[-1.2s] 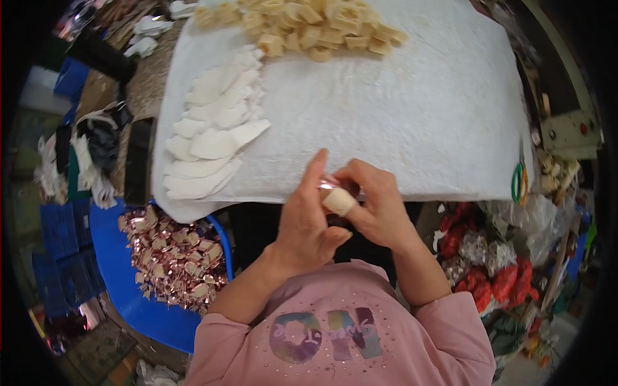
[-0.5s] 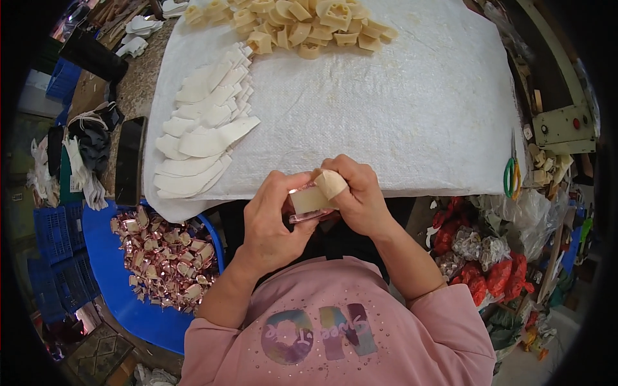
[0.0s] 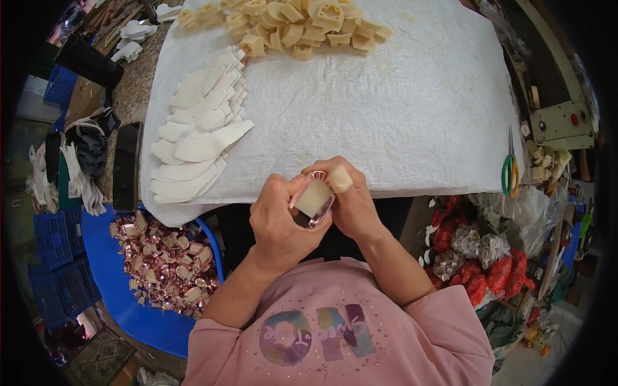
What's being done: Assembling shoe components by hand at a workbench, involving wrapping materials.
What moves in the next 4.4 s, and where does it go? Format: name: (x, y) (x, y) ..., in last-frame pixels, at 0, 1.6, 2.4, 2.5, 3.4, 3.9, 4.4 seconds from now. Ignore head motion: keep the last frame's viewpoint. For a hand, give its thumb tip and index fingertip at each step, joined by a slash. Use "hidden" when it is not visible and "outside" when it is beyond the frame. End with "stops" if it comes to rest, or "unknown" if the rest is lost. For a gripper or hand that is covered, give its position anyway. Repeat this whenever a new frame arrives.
white-backed pink foil strip: (212, 143) (212, 143) (198, 137) (201, 137) (258, 158) (249, 148) (278, 161)
left hand: (323, 199)/(301, 182) (143, 161)/(116, 152) (222, 184)/(216, 156) (223, 184)/(216, 156) (250, 161)/(267, 139) (259, 150)/(274, 136) (295, 171)/(305, 164)
right hand: (322, 172)/(305, 172) (256, 143)/(233, 129) (249, 140)/(236, 134) (247, 139)/(236, 133) (309, 165)/(306, 162) (327, 163)/(312, 142) (315, 161)/(303, 153)

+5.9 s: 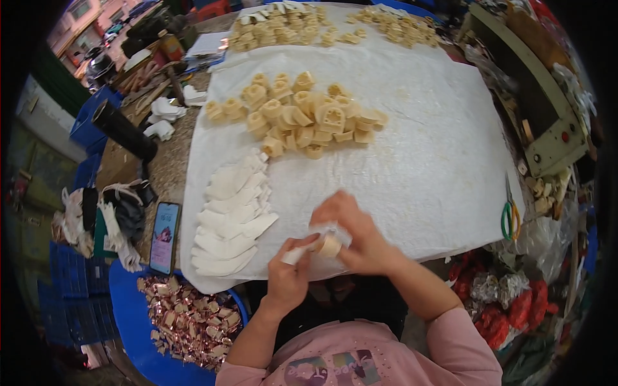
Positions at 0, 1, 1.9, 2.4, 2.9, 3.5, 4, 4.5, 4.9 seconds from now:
white-backed pink foil strip: (301, 251) (294, 247) (324, 254) (302, 225) (302, 258) (301, 270) (301, 266) (315, 267) (323, 271)
beige plastic shoe heel: hidden hidden (358, 204) (375, 210) (337, 271) (329, 277) (320, 266) (323, 264) (329, 270)
beige plastic shoe heel: hidden hidden (346, 222) (320, 191) stops
left hand: (307, 253)/(313, 242) (296, 247)/(304, 238) (316, 252)/(328, 242) (307, 227)/(316, 211) (300, 263)/(315, 249) (305, 278)/(321, 260) (289, 269)/(299, 260) (310, 271)/(312, 261) (319, 275)/(318, 263)
right hand: (326, 232)/(321, 219) (336, 176)/(334, 163) (359, 211)/(362, 194) (386, 215)/(380, 193) (342, 273)/(345, 259) (334, 276)/(334, 269) (331, 275)/(328, 267) stops

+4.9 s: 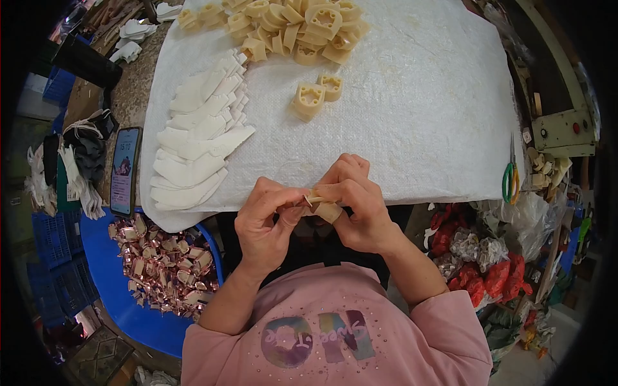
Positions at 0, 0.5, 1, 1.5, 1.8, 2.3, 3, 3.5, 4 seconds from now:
white-backed pink foil strip: (308, 200) (314, 210) (313, 185) (328, 203) (328, 201) (323, 200) (314, 193) (325, 198) (336, 200)
beige plastic shoe heel: (317, 199) (318, 207) (302, 202) (329, 207) (329, 205) (322, 202) (314, 196) (326, 201) (336, 201)
left hand: (303, 205)/(302, 189) (323, 211)/(312, 210) (294, 211)/(295, 212) (318, 219)/(321, 218) (317, 219)/(320, 217) (310, 210)/(308, 214) (311, 202)/(305, 193) (325, 203)/(319, 197) (326, 219)/(325, 210)
right hand: (321, 209)/(314, 199) (323, 216)/(316, 207) (337, 202)/(332, 188) (348, 205)/(330, 200) (351, 196)/(332, 194) (343, 193)/(332, 185) (336, 189)/(324, 163) (328, 200)/(329, 190) (337, 205)/(324, 172)

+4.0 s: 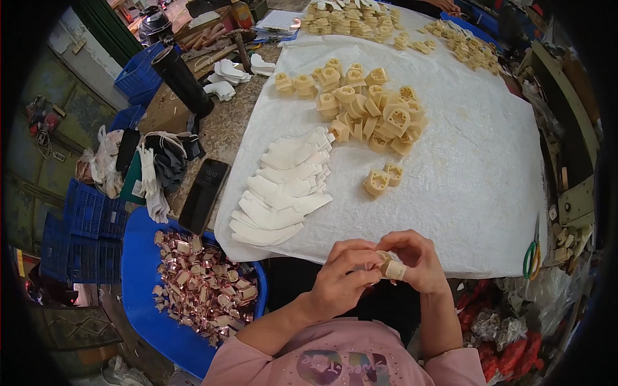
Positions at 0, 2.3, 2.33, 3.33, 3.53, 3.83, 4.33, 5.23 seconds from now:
white-backed pink foil strip: (385, 262) (360, 259) (361, 258) (357, 254) (363, 255) (363, 256) (362, 248) (367, 274)
beige plastic shoe heel: (385, 263) (364, 264) (365, 262) (360, 258) (364, 260) (364, 259) (362, 250) (371, 270)
left hand: (375, 275)/(377, 268) (341, 261)/(356, 225) (345, 263)/(357, 226) (327, 256)/(348, 216) (351, 274)/(347, 219) (349, 264)/(346, 217) (371, 287)/(346, 219) (374, 273)/(367, 253)
right hand: (385, 266)/(379, 241) (352, 273)/(358, 244) (352, 272)/(358, 245) (365, 264)/(370, 240) (353, 267)/(358, 247) (357, 260)/(357, 241) (362, 261)/(364, 246) (387, 254)/(376, 257)

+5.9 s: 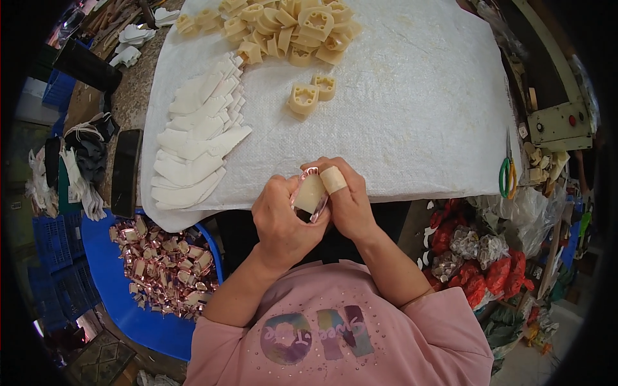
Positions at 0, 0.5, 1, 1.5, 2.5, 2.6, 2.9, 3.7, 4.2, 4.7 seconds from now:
white-backed pink foil strip: (309, 196) (291, 196) (129, 270) hidden hidden hidden hidden hidden hidden hidden
beige plastic shoe heel: (309, 194) (291, 195) (129, 270) hidden hidden hidden hidden hidden hidden hidden
white-backed pink foil strip: (207, 145) (207, 145) (207, 145) (207, 145) (216, 157) (214, 156) (209, 149) (210, 173) (208, 157) (211, 81)
left hand: (323, 194)/(298, 185) (301, 200)/(275, 186) (136, 267)/(121, 267) (210, 191)/(197, 169) (192, 168)/(192, 163) (189, 168)/(190, 163) (179, 162)/(181, 155) (165, 176)/(167, 168) (189, 180)/(169, 174) (216, 185)/(199, 168)
right hand: (323, 176)/(306, 170) (305, 182)/(292, 168) (270, 156)/(240, 139) (251, 152)/(234, 143) (253, 161)/(237, 154) (254, 160)/(237, 153) (253, 154)/(234, 144) (264, 170)/(248, 161) (242, 152)/(233, 146) (252, 76)/(242, 66)

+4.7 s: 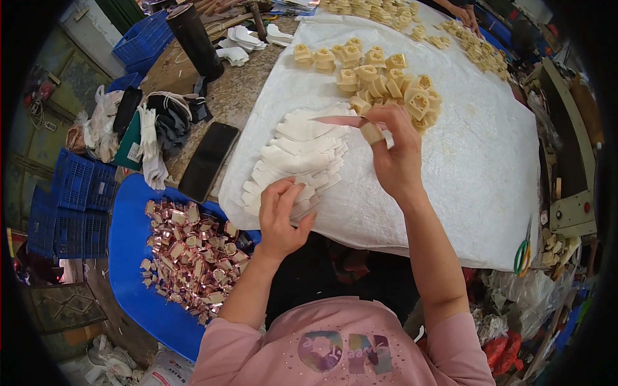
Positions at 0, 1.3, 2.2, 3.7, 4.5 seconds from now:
beige plastic shoe heel: hidden (438, 179) (399, 241) (393, 235) (381, 223)
white-backed pink foil strip: (341, 121) (381, 186) (367, 220) (380, 236) (376, 230)
left hand: (304, 205)/(299, 185) (374, 181)/(391, 179) (364, 226)/(382, 219) (375, 240)/(379, 226) (369, 235)/(370, 232)
right hand: (373, 132)/(372, 122) (440, 192)/(442, 169) (395, 241)/(409, 234) (385, 245)/(386, 234) (388, 245)/(391, 233)

